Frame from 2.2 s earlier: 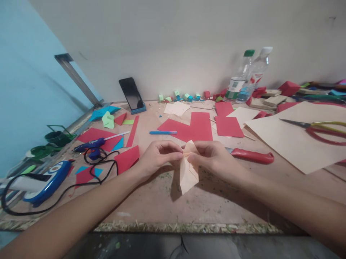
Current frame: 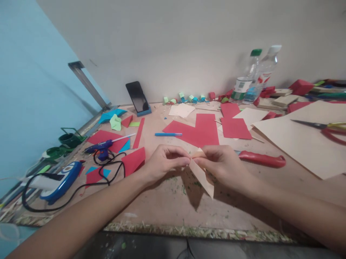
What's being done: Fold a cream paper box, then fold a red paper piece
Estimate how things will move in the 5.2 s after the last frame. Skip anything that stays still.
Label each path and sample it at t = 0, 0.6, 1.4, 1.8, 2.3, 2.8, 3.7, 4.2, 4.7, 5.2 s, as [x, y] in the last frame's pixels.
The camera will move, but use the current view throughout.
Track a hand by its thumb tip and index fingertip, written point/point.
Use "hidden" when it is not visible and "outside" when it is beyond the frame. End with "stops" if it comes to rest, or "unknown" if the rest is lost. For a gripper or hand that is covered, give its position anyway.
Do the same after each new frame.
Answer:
folded cream paper: [201, 173] [200, 170] [199, 180] [191, 172] [189, 170] [190, 170] [198, 166] [200, 171] [200, 169] [201, 172]
left hand: [195, 161]/[191, 161] [195, 161]/[191, 162] [195, 165]/[191, 167] [187, 160]/[186, 164] [185, 157]/[187, 160] [187, 156]/[187, 161] [190, 157]/[191, 155] [192, 160]/[191, 158] [191, 158]/[191, 159] [193, 161]/[192, 160]
right hand: [194, 159]/[202, 169] [196, 160]/[196, 167] [191, 165]/[205, 173] [193, 153]/[194, 163] [189, 159]/[189, 160] [191, 160]/[187, 164] [193, 154]/[196, 147] [193, 157]/[191, 161] [194, 157]/[192, 167] [194, 158]/[190, 165]

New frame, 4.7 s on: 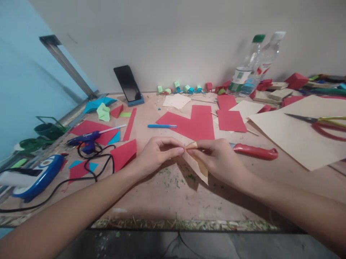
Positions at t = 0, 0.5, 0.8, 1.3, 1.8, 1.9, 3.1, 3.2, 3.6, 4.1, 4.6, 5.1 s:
folded cream paper: [195, 162] [195, 165] [195, 165] [194, 169] [190, 168] [188, 170] [188, 165] [189, 164] [189, 165] [189, 169] [193, 160] [196, 163]
left hand: [186, 150]/[186, 152] [187, 154]/[187, 153] [187, 155]/[186, 153] [186, 155]/[187, 158] [182, 157]/[184, 159] [183, 159]/[182, 160] [178, 155]/[176, 161] [179, 155]/[177, 161] [179, 156]/[178, 161] [180, 154]/[180, 159] [182, 147]/[185, 149] [187, 152]/[185, 149]
right hand: [188, 150]/[186, 160] [188, 151]/[184, 158] [188, 153]/[185, 159] [189, 154]/[186, 160] [191, 156]/[182, 157] [190, 157]/[181, 159] [188, 153]/[182, 151] [189, 152]/[182, 151] [191, 154]/[187, 159] [191, 155]/[187, 159] [192, 149]/[187, 151] [188, 150]/[184, 151]

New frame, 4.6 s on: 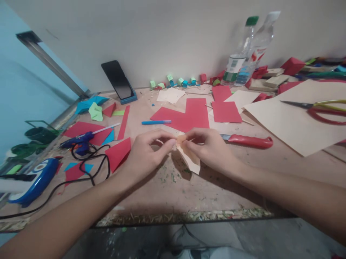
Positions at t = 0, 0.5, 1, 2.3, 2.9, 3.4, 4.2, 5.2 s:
folded cream paper: [188, 153] [190, 156] [186, 158] [182, 160] [183, 160] [183, 159] [191, 152] [187, 162]
left hand: [176, 141]/[179, 143] [181, 146]/[179, 143] [179, 144]/[176, 143] [173, 156]/[175, 138] [181, 150]/[178, 136] [183, 150]/[177, 138] [182, 146]/[181, 144] [181, 148]/[181, 149]
right hand: [186, 143]/[181, 145] [182, 144]/[178, 145] [191, 149]/[175, 149] [186, 150]/[176, 151] [186, 148]/[177, 150] [184, 147]/[176, 148] [184, 143]/[183, 146] [180, 148]/[179, 152]

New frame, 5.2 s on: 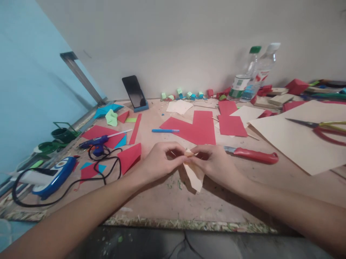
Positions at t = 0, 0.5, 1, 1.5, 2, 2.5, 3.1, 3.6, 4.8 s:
folded cream paper: [194, 170] [190, 171] [187, 173] [189, 176] [187, 175] [187, 178] [184, 178] [183, 178] [191, 175]
left hand: [188, 157]/[189, 158] [185, 158]/[187, 160] [187, 162]/[185, 162] [187, 163]/[187, 163] [186, 158]/[187, 161] [182, 163]/[183, 166] [180, 163]/[182, 166] [180, 166]/[180, 170] [182, 164]/[186, 166]
right hand: [188, 157]/[186, 161] [190, 158]/[189, 160] [188, 163]/[189, 160] [190, 164]/[190, 163] [189, 161]/[188, 162] [193, 165]/[188, 165] [191, 165]/[186, 169] [192, 166]/[184, 167] [190, 161]/[185, 162]

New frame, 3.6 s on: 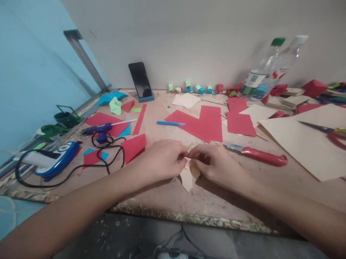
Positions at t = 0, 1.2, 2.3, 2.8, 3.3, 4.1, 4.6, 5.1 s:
folded cream paper: [188, 173] [196, 171] [202, 168] [198, 167] [194, 167] [195, 171] [196, 174] [194, 175]
left hand: [185, 160]/[185, 165] [188, 159]/[191, 161] [197, 156]/[194, 160] [194, 157]/[190, 157] [190, 153]/[191, 154] [190, 156]/[191, 158] [188, 159]/[183, 164] [188, 157]/[183, 162]
right hand: [198, 162]/[189, 162] [196, 156]/[190, 157] [197, 157]/[195, 158] [198, 156]/[195, 156] [197, 157]/[191, 158] [198, 158]/[191, 160] [199, 160]/[191, 162] [198, 160]/[192, 166]

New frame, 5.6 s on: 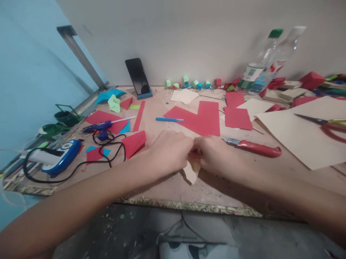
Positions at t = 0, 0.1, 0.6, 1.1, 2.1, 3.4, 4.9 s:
folded cream paper: [191, 169] [191, 168] [190, 165] [193, 163] [200, 143] [192, 133] [189, 134]
left hand: [182, 156]/[182, 157] [182, 155]/[181, 157] [185, 148]/[184, 153] [187, 150]/[188, 154] [200, 151]/[199, 138] [192, 137]/[186, 139] [187, 133]/[186, 134]
right hand: [196, 154]/[194, 160] [196, 155]/[194, 160] [196, 152]/[197, 159] [196, 151]/[198, 157] [196, 142]/[196, 139] [193, 135]/[197, 135] [185, 133]/[190, 137]

